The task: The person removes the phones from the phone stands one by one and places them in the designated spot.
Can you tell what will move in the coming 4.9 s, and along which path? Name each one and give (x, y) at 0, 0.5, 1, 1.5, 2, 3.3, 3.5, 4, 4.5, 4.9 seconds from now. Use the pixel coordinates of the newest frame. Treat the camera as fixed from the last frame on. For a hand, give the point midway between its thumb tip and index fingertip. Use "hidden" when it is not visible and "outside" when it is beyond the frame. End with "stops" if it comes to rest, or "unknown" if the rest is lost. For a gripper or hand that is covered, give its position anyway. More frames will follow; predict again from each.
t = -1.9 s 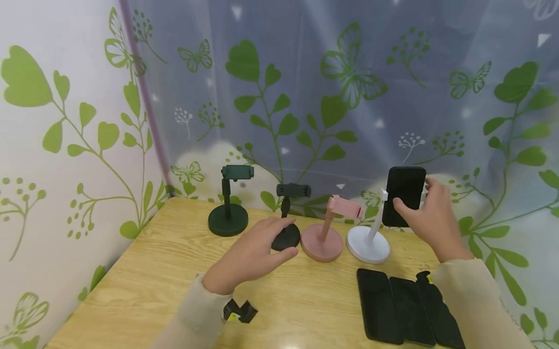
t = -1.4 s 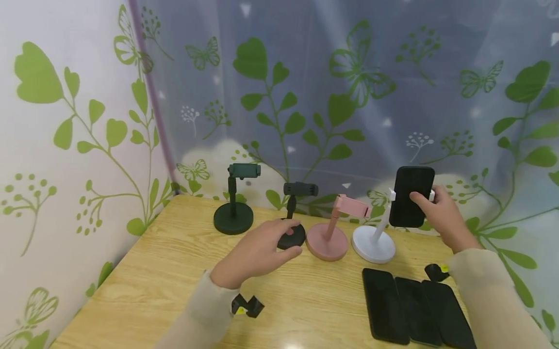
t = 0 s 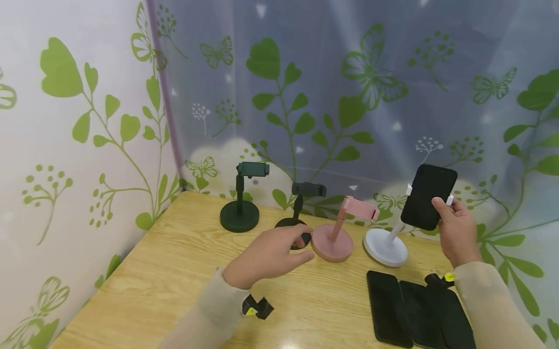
black smartphone: (429, 197) (450, 197) (433, 209) (379, 224) (338, 236) (328, 245) stops
white phone stand: (397, 230) (414, 232) (395, 250) (351, 259) (313, 269) stops
left hand: (313, 239) (314, 240) (314, 240) (317, 232) (312, 227) (306, 239) (305, 240) stops
right hand: (427, 197) (447, 198) (434, 208) (383, 219) (346, 229) (341, 233) (340, 232) (339, 233) stops

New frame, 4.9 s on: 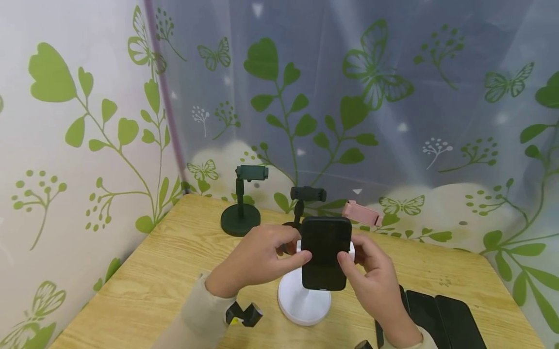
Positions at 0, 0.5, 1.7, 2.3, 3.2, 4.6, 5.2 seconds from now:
right hand: (336, 243) (336, 243) (341, 243) (340, 249) (340, 246) (348, 238) (368, 242)

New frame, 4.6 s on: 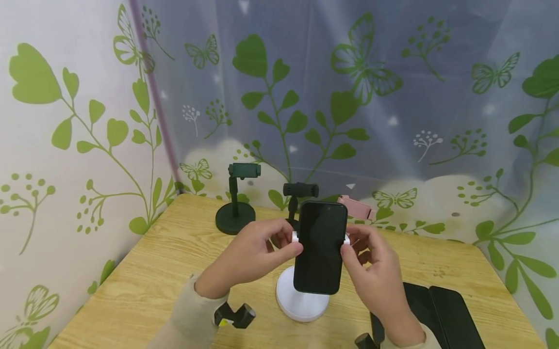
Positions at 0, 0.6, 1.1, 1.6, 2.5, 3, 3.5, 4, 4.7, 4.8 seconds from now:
right hand: (339, 233) (359, 236) (352, 249) (325, 234) (298, 209) (303, 217) (304, 218) (306, 218) stops

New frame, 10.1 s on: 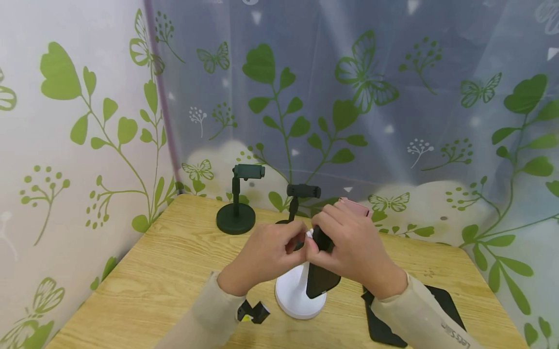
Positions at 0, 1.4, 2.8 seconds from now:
black smartphone: (325, 258) (339, 268) (473, 299)
right hand: (314, 230) (327, 235) (457, 265)

